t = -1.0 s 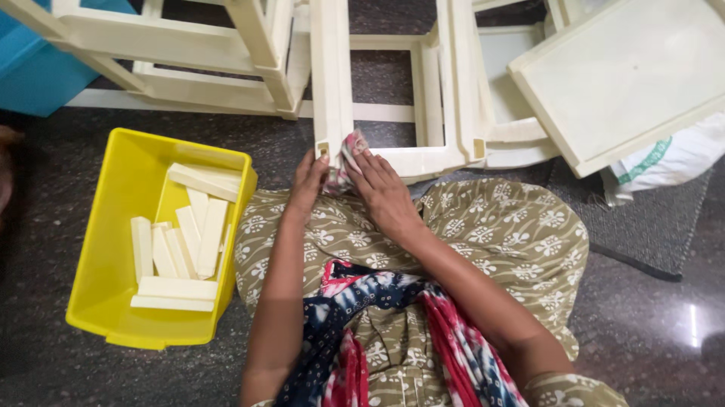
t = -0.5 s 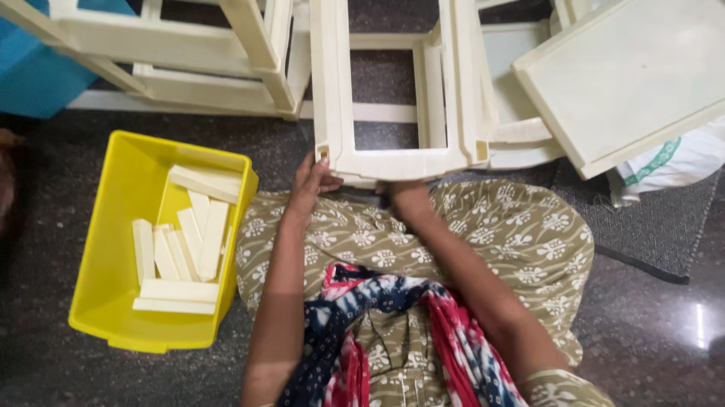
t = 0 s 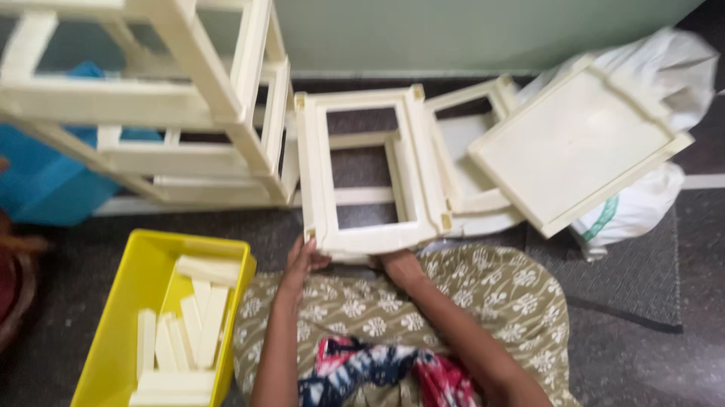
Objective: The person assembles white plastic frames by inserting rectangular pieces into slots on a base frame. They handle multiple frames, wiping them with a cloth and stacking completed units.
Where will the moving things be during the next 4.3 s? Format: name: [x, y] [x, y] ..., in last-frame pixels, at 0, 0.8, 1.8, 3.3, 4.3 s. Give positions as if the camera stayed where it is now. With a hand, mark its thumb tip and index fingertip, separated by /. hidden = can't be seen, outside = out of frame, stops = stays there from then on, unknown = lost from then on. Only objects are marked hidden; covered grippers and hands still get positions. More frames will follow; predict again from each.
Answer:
pink and white cloth: hidden hidden [423, 186] [414, 183] [395, 209]
white plastic two-tier frame: [368, 170] [371, 171] [361, 167] [364, 194] [358, 185]
left hand: [312, 240]/[318, 233] [312, 238]/[317, 234] [401, 223]/[386, 223] [356, 199]/[339, 176] [333, 229]/[314, 200]
right hand: [380, 257]/[377, 251] [389, 262]/[382, 256] [421, 195]/[428, 171] [411, 207]/[406, 186] [398, 241]/[390, 222]

